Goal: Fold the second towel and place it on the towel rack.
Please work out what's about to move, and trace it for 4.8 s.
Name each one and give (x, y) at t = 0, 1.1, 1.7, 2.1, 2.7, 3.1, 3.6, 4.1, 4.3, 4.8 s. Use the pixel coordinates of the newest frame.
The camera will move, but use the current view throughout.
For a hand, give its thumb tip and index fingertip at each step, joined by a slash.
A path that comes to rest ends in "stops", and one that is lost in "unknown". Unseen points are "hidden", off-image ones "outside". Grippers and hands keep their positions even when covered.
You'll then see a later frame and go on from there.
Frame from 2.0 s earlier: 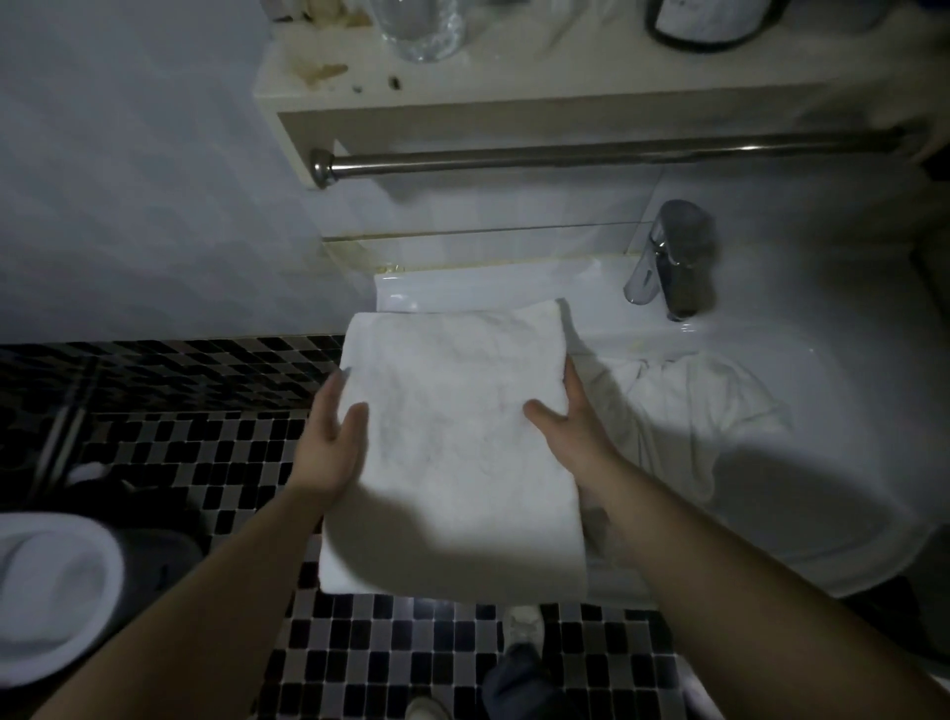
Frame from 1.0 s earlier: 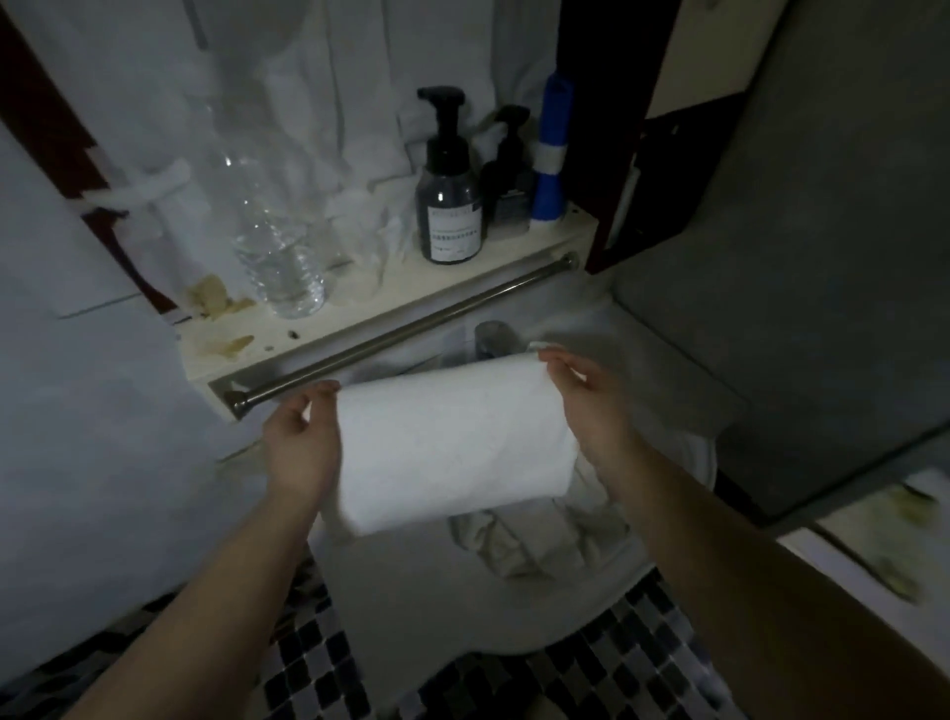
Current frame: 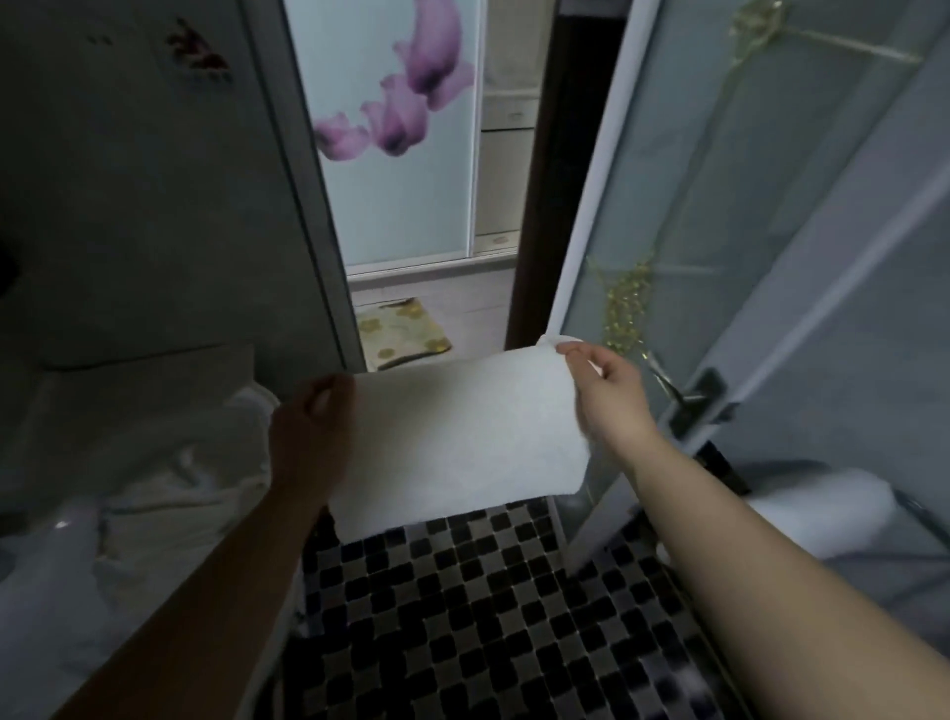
folded white towel: (457, 439) outside outside outside outside outside outside outside outside outside
left hand: (337, 376)/(346, 375) outside/(941, 547) outside outside outside/(868, 716) outside outside/(833, 676) (922, 716)/(849, 672) outside/(897, 667) outside/(887, 673)
right hand: (572, 349)/(557, 347) outside outside outside outside outside outside outside outside/(930, 656) outside/(937, 652)

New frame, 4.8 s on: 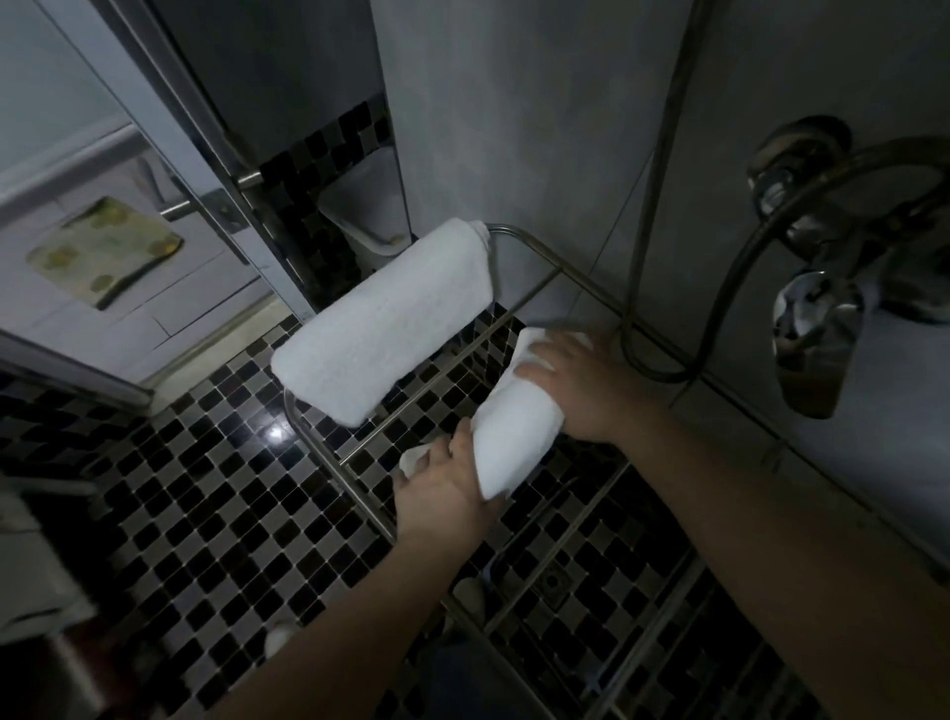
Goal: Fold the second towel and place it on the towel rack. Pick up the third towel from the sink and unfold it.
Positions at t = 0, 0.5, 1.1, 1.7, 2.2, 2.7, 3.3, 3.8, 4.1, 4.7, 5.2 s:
folded white towel: (512, 426) (514, 423) (511, 444) (510, 447) (516, 442) (511, 442) (470, 452) (470, 452) (470, 452) hidden hidden
left hand: (506, 492)/(459, 415) (480, 482)/(453, 456) (459, 413)/(432, 426) (414, 461)/(418, 467) (460, 427)/(414, 424) (496, 496)/(458, 430) (316, 498)/(268, 409) outside outside outside outside
right hand: (550, 423)/(519, 369) (560, 403)/(548, 381) (553, 350)/(534, 350) (563, 331)/(569, 335) (550, 324)/(566, 346) (541, 366)/(549, 345) (352, 403)/(379, 352) outside outside outside outside

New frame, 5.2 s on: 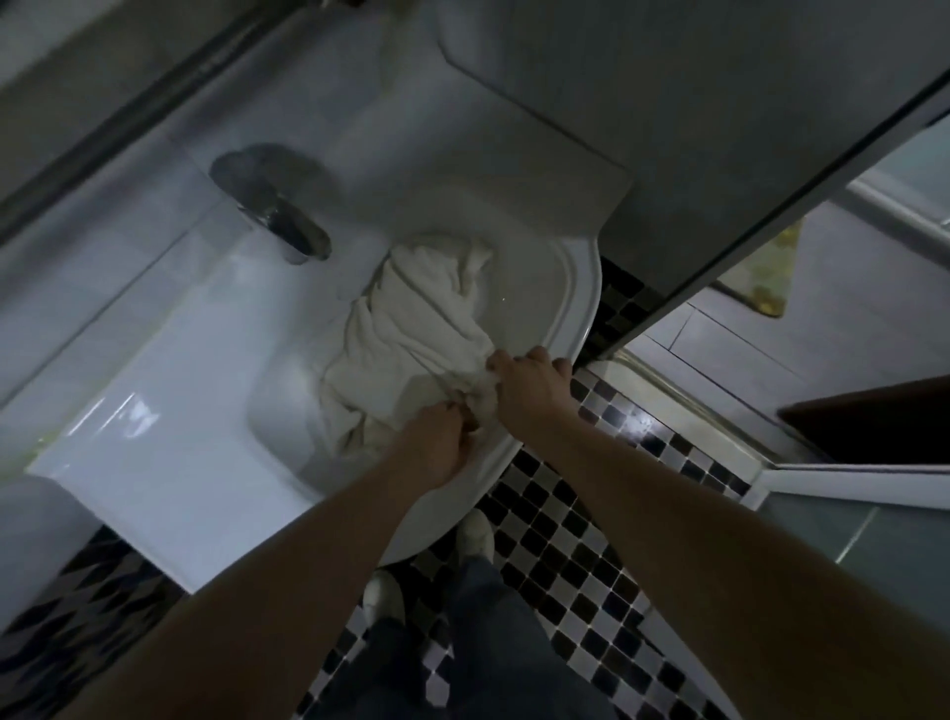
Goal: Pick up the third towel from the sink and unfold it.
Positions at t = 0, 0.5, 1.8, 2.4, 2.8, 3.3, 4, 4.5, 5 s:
white towel with brown lettering: (408, 349) (418, 348) (367, 284) (372, 287) (390, 356) (393, 311) (376, 337) (378, 308) (369, 325)
left hand: (469, 433)/(465, 424) (356, 397)/(343, 404) (138, 260)/(119, 242) outside/(59, 176) (324, 416)/(368, 378) (202, 284)/(211, 298) (231, 239)/(219, 221) (130, 269)/(159, 306) (133, 195)/(148, 176)
right hand: (512, 388)/(493, 364) (551, 246)/(533, 229) outside outside outside outside (264, 147)/(317, 174) (404, 61)/(413, 85) (229, 144)/(252, 139)

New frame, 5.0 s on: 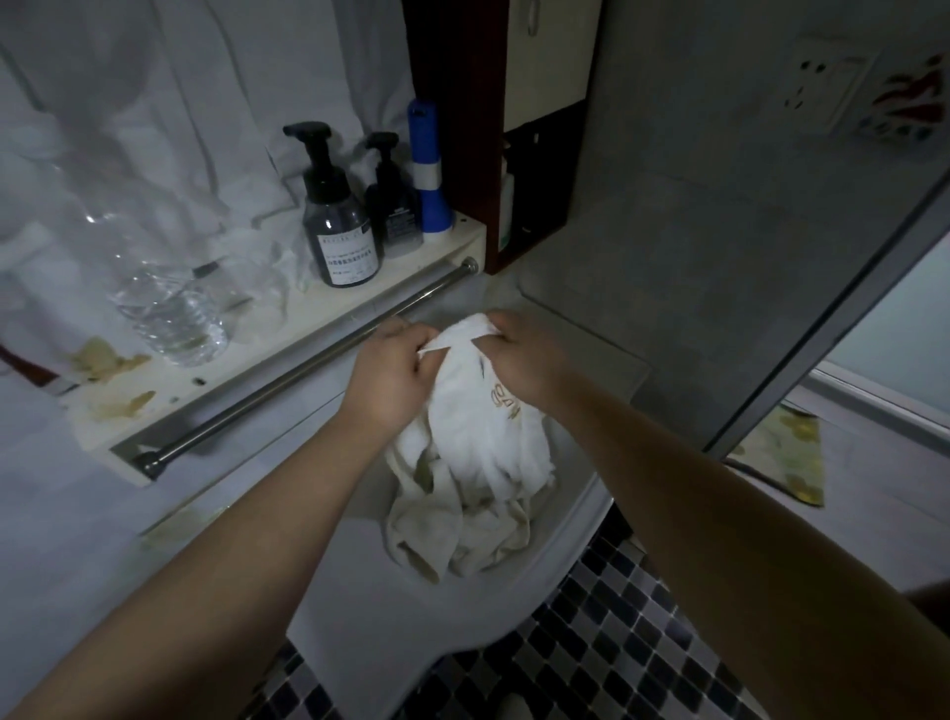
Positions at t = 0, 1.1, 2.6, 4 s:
left hand: (436, 343)/(438, 338) (423, 353)/(434, 335) (386, 387)/(400, 385) (487, 353)/(492, 337)
right hand: (475, 328)/(474, 328) (484, 318)/(492, 342) (556, 318)/(547, 308) (492, 345)/(482, 345)

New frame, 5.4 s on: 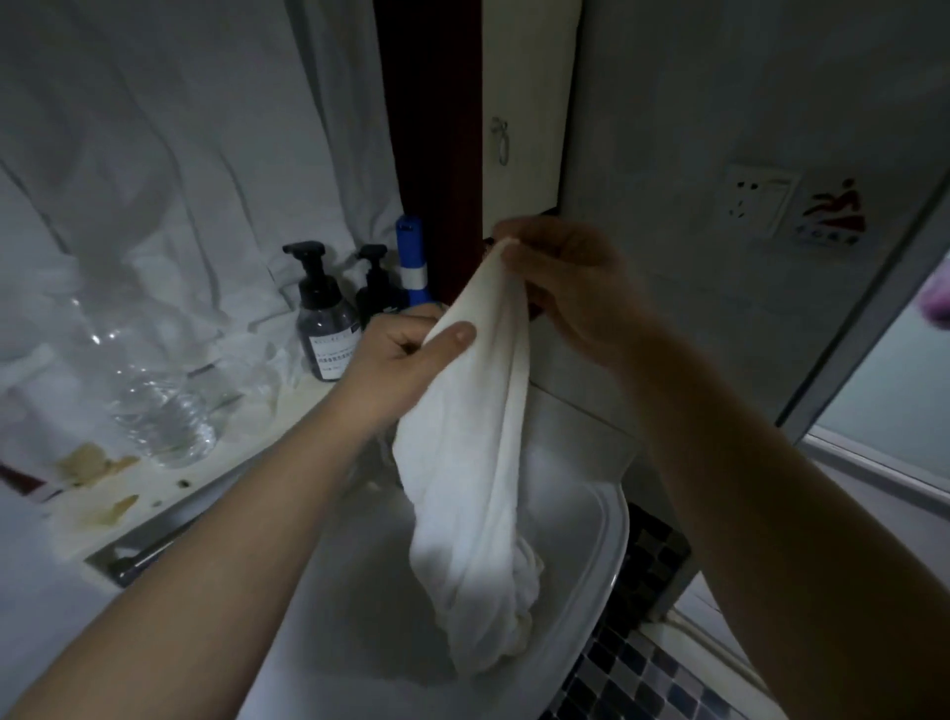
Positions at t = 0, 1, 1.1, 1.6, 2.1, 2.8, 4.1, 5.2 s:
white towel with brown lettering: (468, 468) (455, 497) (457, 500) (466, 516) (453, 575) (451, 546) (458, 534) (480, 511)
left hand: (470, 328)/(450, 378) (390, 474)/(390, 483) (392, 473)/(389, 484) (390, 460)/(380, 492) (443, 454)/(443, 465) (386, 486)/(412, 481) (390, 514)/(369, 525) (309, 517)/(306, 515)
right hand: (506, 245)/(496, 230) (505, 301)/(497, 300) (505, 303)/(497, 303) (532, 342)/(526, 345) (432, 489)/(416, 463) (468, 430)/(461, 436) (505, 407)/(495, 400) (559, 391)/(549, 382)

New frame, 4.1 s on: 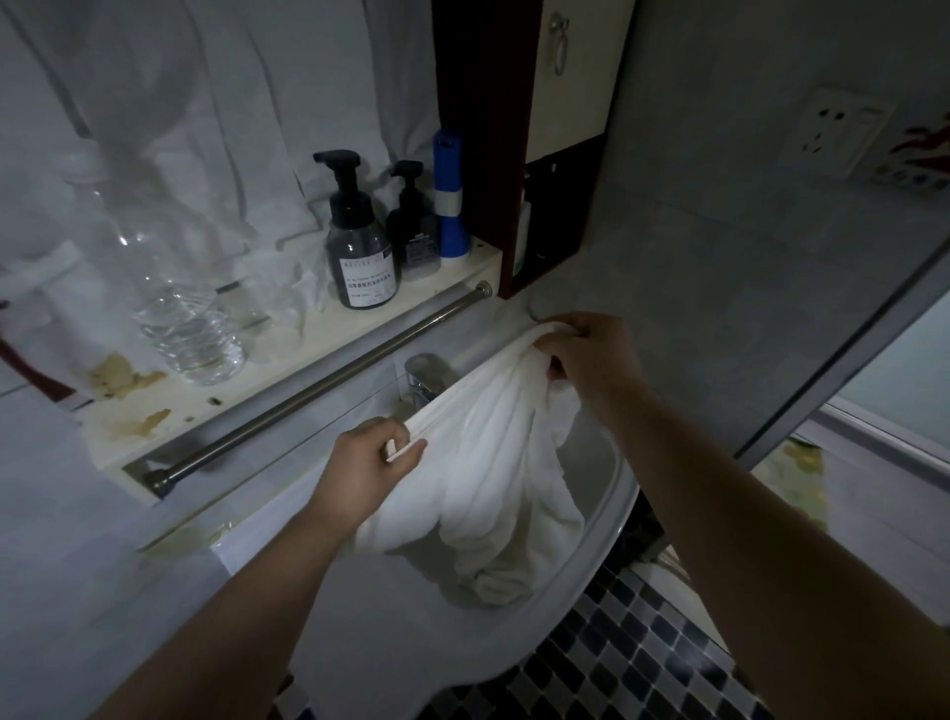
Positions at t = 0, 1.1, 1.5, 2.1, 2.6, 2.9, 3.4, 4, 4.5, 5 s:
white towel with brown lettering: (490, 468) (510, 447) (514, 441) (517, 445) (506, 476) (506, 481) (501, 491) (500, 493) (504, 493) (505, 487)
left hand: (420, 445)/(400, 454) (337, 444)/(333, 442) (321, 415)/(310, 400) (324, 397)/(325, 416) (388, 367)/(401, 383) (456, 366)/(465, 377) (458, 376)/(462, 371) (454, 378)/(460, 364) (435, 389)/(438, 373) (464, 411)/(466, 393)
right hand: (546, 344)/(537, 337) (603, 332)/(594, 321) (621, 336)/(614, 326) (617, 337)/(619, 327) (545, 341)/(550, 348) (495, 345)/(486, 332) (480, 362)/(485, 387) (476, 368)/(480, 391) (452, 382)/(456, 384) (489, 367)/(475, 357)

